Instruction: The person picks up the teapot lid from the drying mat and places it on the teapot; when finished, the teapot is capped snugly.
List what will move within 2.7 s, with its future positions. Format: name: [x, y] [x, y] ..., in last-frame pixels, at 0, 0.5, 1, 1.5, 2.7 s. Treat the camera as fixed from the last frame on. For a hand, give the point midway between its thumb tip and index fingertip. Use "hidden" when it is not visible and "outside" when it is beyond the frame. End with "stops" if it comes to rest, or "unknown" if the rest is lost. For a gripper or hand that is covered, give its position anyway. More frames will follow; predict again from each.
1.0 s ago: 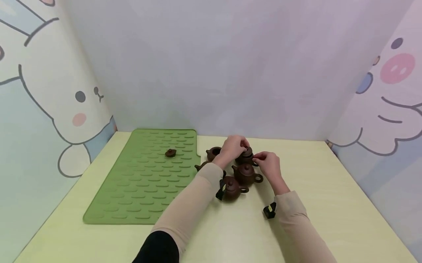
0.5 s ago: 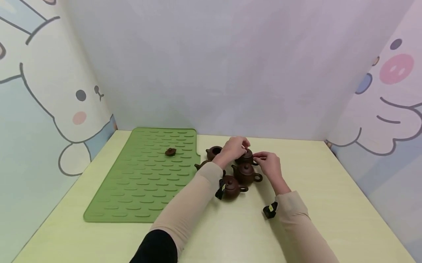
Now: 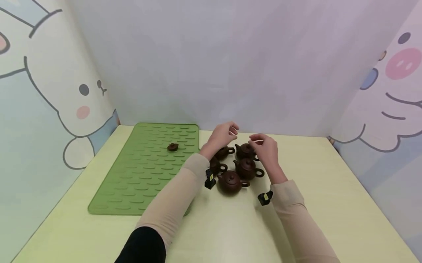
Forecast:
small brown clay teapot lid: [173, 148] [173, 148] [173, 148] [173, 148] [200, 138]
left hand: [239, 133] [218, 132] [194, 134] [173, 139] [199, 133]
right hand: [251, 140] [236, 145] [233, 149] stops

